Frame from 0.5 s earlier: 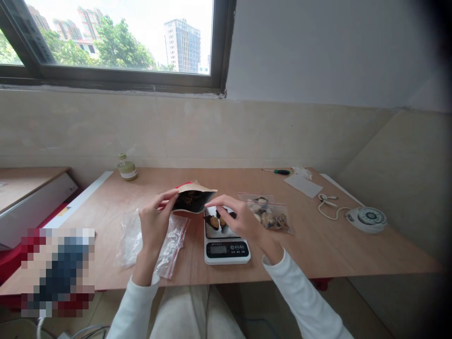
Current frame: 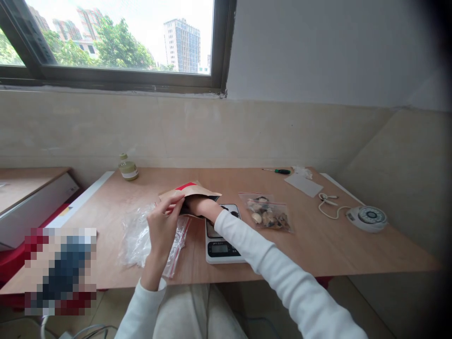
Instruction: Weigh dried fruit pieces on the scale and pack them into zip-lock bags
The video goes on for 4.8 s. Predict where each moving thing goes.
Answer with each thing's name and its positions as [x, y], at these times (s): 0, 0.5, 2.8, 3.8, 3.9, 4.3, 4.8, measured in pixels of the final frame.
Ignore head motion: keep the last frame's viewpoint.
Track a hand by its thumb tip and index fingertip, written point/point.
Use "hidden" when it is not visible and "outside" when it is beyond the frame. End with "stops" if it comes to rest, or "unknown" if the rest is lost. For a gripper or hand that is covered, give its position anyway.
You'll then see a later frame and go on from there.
brown paper pouch with red label: [191, 197] [191, 197] [191, 197] [178, 175] stops
clear zip-lock bag with red seal: [176, 247] [176, 247] [176, 247] [176, 247] [176, 247] [176, 247] [176, 227]
left hand: [183, 201]/[184, 197] [183, 201]/[186, 197] [186, 201]/[187, 198] [157, 168]/[151, 164] [159, 175]/[150, 169] [184, 241]/[178, 246] [182, 239]/[177, 249]

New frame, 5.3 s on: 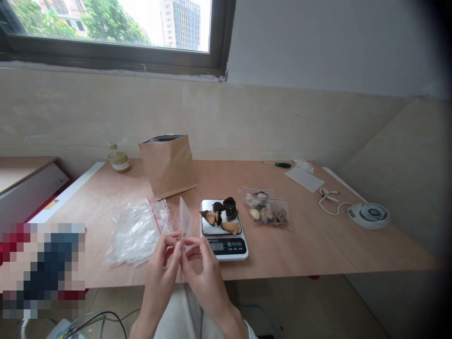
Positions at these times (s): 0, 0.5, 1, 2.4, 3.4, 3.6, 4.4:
pointed tan and dark dried fruit piece: [210, 218] [210, 218] [210, 218] [208, 218] [191, 228] [187, 230] [186, 230]
curled dark dried fruit piece: [218, 210] [218, 210] [218, 210] [218, 210] [218, 210] [218, 210] [216, 199]
left hand: [179, 245]/[181, 247] [183, 252]/[181, 238] [168, 239]/[165, 238] [171, 224]/[170, 230] [171, 225]/[172, 229] [169, 226]/[170, 230] [169, 226]/[169, 232]
right hand: [184, 255]/[184, 244] [187, 244]/[182, 243] [204, 232]/[203, 235] [215, 215]/[210, 210] [183, 223]/[173, 216] [203, 204]/[194, 200] [216, 198]/[215, 199]

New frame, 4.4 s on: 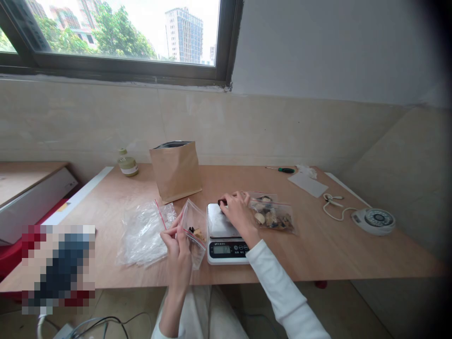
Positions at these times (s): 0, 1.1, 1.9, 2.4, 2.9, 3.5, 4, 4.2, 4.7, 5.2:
clear zip-lock bag with red seal: [192, 232] [195, 233] [195, 236] [195, 235] [196, 233] [205, 236] [220, 244] [218, 245] [222, 243] [224, 233]
curled dark dried fruit piece: [223, 202] [198, 225] [198, 225] [197, 224] [198, 222] hidden hidden hidden hidden hidden
round dark dried fruit piece: [241, 218] [241, 218] [234, 218] [235, 217] hidden hidden [241, 251] [236, 253] [242, 248] [242, 236]
left hand: [181, 227]/[180, 233] [181, 225]/[182, 231] [181, 230]/[180, 231] [178, 230]/[179, 234] [179, 232]/[179, 234] [180, 236]/[177, 229] [188, 229]/[189, 228] [187, 225]/[189, 224] [194, 230]/[193, 225] [195, 221]/[191, 210]
right hand: [223, 202]/[222, 203] [237, 207]/[235, 203] [235, 217]/[229, 210] [235, 214]/[230, 212] [216, 213]/[209, 210] [229, 234]/[216, 223] [251, 227]/[234, 227] [249, 230]/[243, 232] [256, 229]/[247, 225] [257, 225]/[252, 225]

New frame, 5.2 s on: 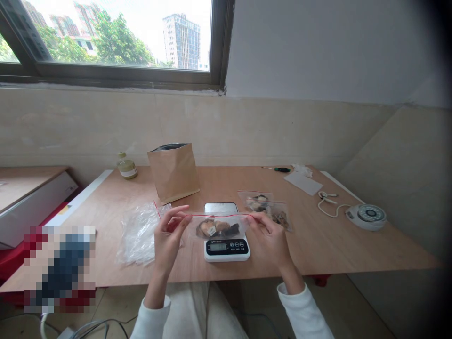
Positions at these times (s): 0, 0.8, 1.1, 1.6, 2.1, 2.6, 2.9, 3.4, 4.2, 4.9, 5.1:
clear zip-lock bag with red seal: [218, 229] [218, 227] [211, 227] [207, 229] [207, 233] [206, 234] [205, 230] [207, 230] [230, 239] [273, 222] [273, 221]
round dark dried fruit piece: [232, 230] [230, 229] hidden hidden hidden hidden hidden [222, 233] [248, 238] hidden hidden
left hand: [190, 218]/[187, 208] [189, 216]/[188, 217] [192, 215]/[192, 215] [193, 217]/[195, 214] [191, 215]/[191, 211] [192, 216]/[191, 215] [187, 216]/[185, 213] [188, 216]/[189, 216] [200, 212]/[207, 218] [174, 152]/[167, 141] [168, 148]/[167, 146]
right hand: [249, 220]/[245, 221] [248, 218]/[244, 221] [228, 217]/[223, 201] [207, 208]/[202, 216] [209, 208]/[204, 216] [211, 208]/[208, 216] [205, 213]/[208, 213] [219, 216]/[220, 219] [259, 215]/[251, 216] [281, 210]/[287, 203] [266, 218]/[272, 210]

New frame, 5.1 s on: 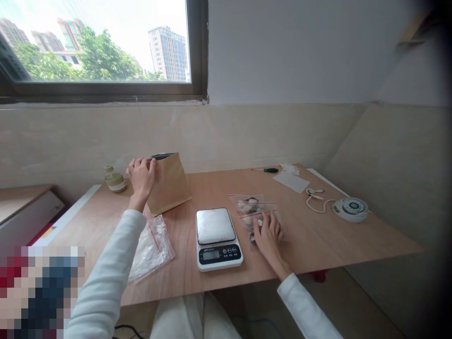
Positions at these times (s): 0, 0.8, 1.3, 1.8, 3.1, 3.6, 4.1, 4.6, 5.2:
brown paper pouch with red label: [167, 183] [176, 210] [176, 210] [176, 210] [175, 211] [177, 212] [177, 211] [178, 209] [180, 207]
left hand: [154, 160]/[153, 159] [166, 217]/[166, 215] [168, 222]/[168, 221] [166, 218]/[166, 216] [166, 224]/[168, 221] [169, 226]/[171, 223] [170, 225]/[172, 222] [171, 216]/[173, 213] [171, 213]/[171, 211]
right hand: [256, 221]/[262, 212] [187, 228]/[179, 227] [167, 215]/[162, 214] [180, 222]/[170, 217] unknown

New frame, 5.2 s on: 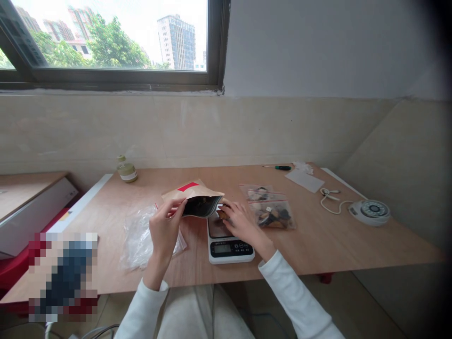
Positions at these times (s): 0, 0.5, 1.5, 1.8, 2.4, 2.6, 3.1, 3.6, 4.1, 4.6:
brown paper pouch with red label: [192, 199] [192, 198] [192, 198] [192, 198] [192, 198] [192, 199] [192, 198] [193, 197] [185, 186] [179, 175]
small dark dried fruit piece: hidden hidden hidden [221, 211] [223, 222] [222, 227] [222, 227] hidden hidden hidden
broad tan dried fruit piece: hidden hidden hidden hidden hidden hidden hidden [199, 211] [218, 229] [218, 227]
left hand: [186, 204]/[186, 202] [186, 204]/[186, 202] [188, 207]/[189, 204] [181, 203]/[183, 201] [185, 205]/[185, 203] [187, 207]/[188, 205] [190, 211]/[190, 208] [188, 207]/[189, 206] [170, 177]/[169, 177] [157, 185]/[149, 177]
right hand: [225, 218]/[219, 208] [231, 205]/[224, 203] unknown

